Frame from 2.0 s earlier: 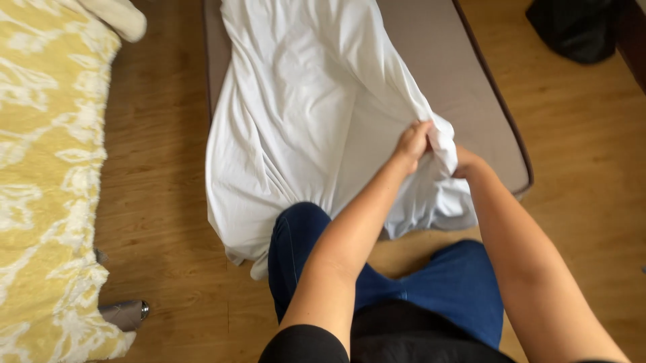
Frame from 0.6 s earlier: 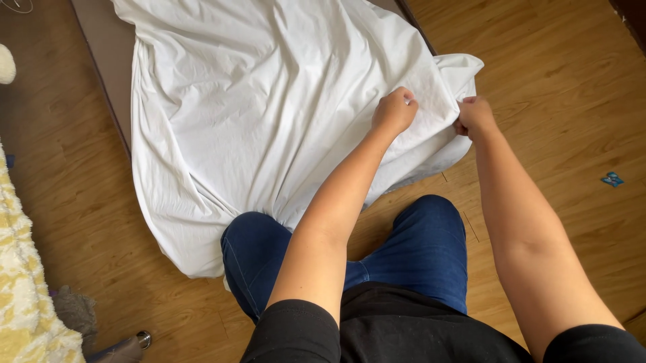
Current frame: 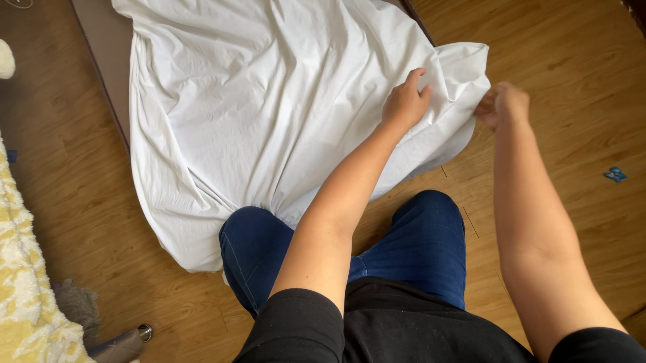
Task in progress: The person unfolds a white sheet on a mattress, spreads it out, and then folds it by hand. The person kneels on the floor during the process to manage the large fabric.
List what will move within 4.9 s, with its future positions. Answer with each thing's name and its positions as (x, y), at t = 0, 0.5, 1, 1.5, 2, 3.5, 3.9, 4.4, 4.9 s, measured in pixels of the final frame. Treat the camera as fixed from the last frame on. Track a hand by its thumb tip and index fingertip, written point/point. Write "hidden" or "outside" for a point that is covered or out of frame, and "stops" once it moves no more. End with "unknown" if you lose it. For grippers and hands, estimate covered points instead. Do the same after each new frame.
white sheet: (283, 106) (283, 101) (282, 105) (290, 93) (298, 92) (283, 106) (256, 118) (276, 111) outside
left hand: (428, 88)/(421, 74) (431, 94)/(435, 80) (426, 99)/(427, 81) (422, 131)/(420, 129) (420, 55)/(442, 34) (430, 99)/(424, 95) (436, 81)/(441, 72) (412, 145)/(415, 136) (317, 111)/(327, 93)
right hand: (502, 83)/(497, 87) (455, 90)/(471, 83) (555, 88)/(558, 79) (449, 60)/(454, 44) (494, 62)/(497, 55) (459, 114)/(452, 111) (478, 80)/(476, 86) (549, 62)/(567, 44) (367, 119)/(361, 104)

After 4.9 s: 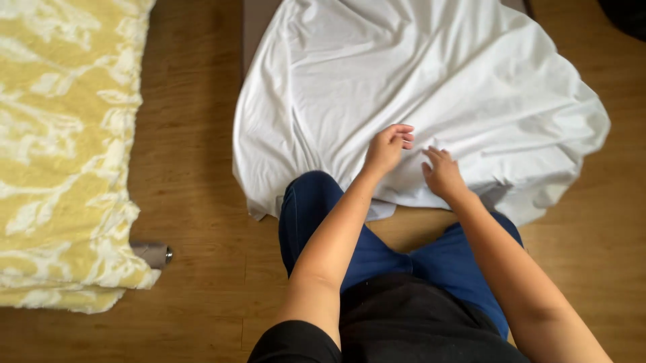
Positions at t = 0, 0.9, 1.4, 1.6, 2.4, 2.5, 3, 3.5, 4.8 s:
left hand: (398, 140)/(414, 130) (334, 132)/(340, 123) (373, 136)/(394, 112) (364, 82)/(400, 58) outside outside outside outside outside
right hand: (424, 166)/(423, 153) (371, 158)/(371, 141) (381, 215)/(377, 203) (382, 184)/(379, 181) (321, 107)/(334, 115) (299, 81)/(309, 91) outside outside outside

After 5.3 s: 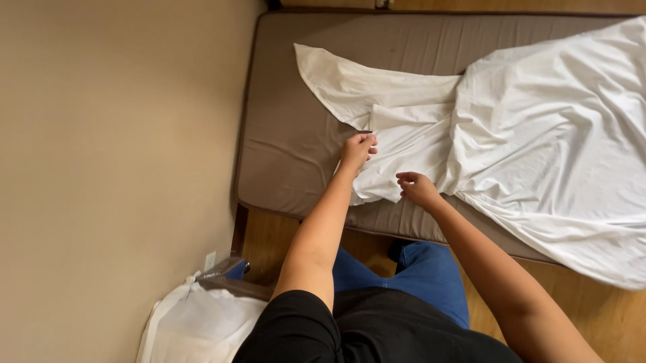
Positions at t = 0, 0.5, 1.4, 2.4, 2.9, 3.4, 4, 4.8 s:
white sheet: (530, 136) (530, 136) (548, 158) (506, 180) (490, 188) (489, 202) (508, 185) (488, 176)
left hand: (373, 138)/(374, 138) (405, 129)/(399, 130) (436, 125)/(440, 119) (351, 115)/(354, 117) (297, 43)/(320, 37) (312, 51)/(322, 53) (359, 129)/(367, 115) (346, 145)/(343, 143)
right hand: (403, 184)/(398, 178) (413, 158)/(409, 154) (428, 138)/(433, 141) (352, 51)/(344, 45) (323, 148)/(371, 115) (337, 149)/(342, 140) (375, 124)/(375, 134) (316, 199)/(320, 199)

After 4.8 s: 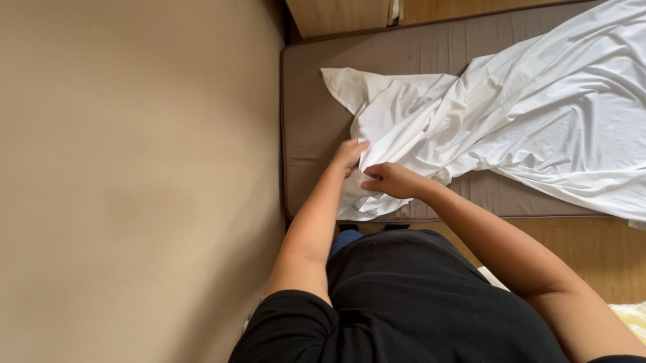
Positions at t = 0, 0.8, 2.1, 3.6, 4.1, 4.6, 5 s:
white sheet: (515, 116) (515, 122) (525, 116) (520, 140) (510, 124) (510, 139) (510, 139)
left hand: (372, 141)/(368, 142) (399, 159)/(395, 159) (354, 79)/(360, 62) (350, 74)/(353, 74) (352, 99)/(340, 86) (373, 125)/(371, 105) (404, 196)/(405, 182)
right hand: (368, 187)/(371, 187) (385, 126)/(395, 128) (439, 76)/(435, 72) (455, 70)/(451, 72) (428, 61)/(422, 54) (419, 120)/(410, 109) (441, 163)/(436, 153)

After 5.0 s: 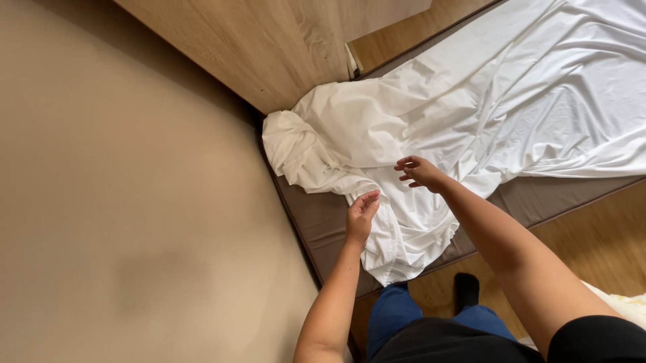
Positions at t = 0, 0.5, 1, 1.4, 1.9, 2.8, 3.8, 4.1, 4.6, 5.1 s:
white sheet: (474, 126) (474, 126) (474, 126) (474, 126) (474, 126) (474, 126) (474, 126) (474, 126) (474, 126) (330, 165)
left hand: (379, 204)/(377, 192) (423, 222)/(423, 216) (423, 288)/(421, 279) (429, 318)/(428, 306) (402, 300)/(407, 296) (329, 293)/(330, 286) (308, 245)/(309, 242) (310, 251)/(312, 249) (300, 248)/(301, 246) (293, 245)/(287, 246)
right hand: (405, 170)/(399, 163) (467, 216)/(463, 203) (496, 270)/(485, 256) (485, 275)/(478, 267) (419, 269)/(419, 270) (360, 236)/(364, 237) (328, 201)/(331, 199) (322, 207)/(321, 205) (324, 213)/(323, 211) (288, 225)/(289, 221)

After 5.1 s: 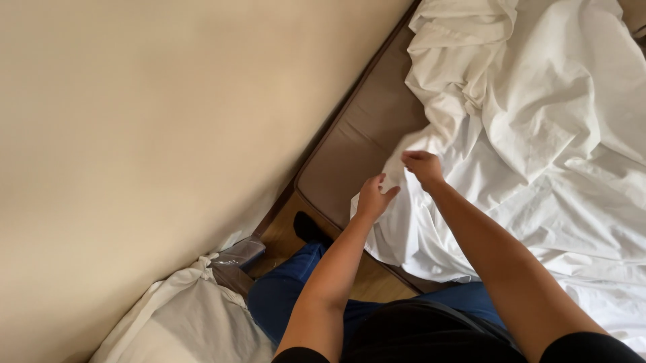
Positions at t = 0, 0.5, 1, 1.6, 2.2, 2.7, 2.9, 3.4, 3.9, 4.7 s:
white sheet: (530, 161) (523, 169) (524, 162) (538, 181) (552, 166) (552, 143) (548, 147) (554, 145) (562, 130) (546, 114)
left hand: (398, 190)/(384, 178) (365, 176)/(364, 180) (369, 176)/(353, 169) (412, 126)/(407, 121) (440, 79)/(425, 61) (423, 91)/(401, 79) (467, 92)/(454, 64) (482, 105)/(485, 101) (453, 51)/(451, 45) (460, 38)/(457, 11)
right hand: (403, 157)/(406, 153) (407, 134)/(413, 129) (390, 141)/(395, 135) (411, 155)/(410, 151) (526, 67)/(543, 66) (511, 53)/(511, 61) (473, 61)/(471, 69) (490, 51)/(503, 29) outside outside

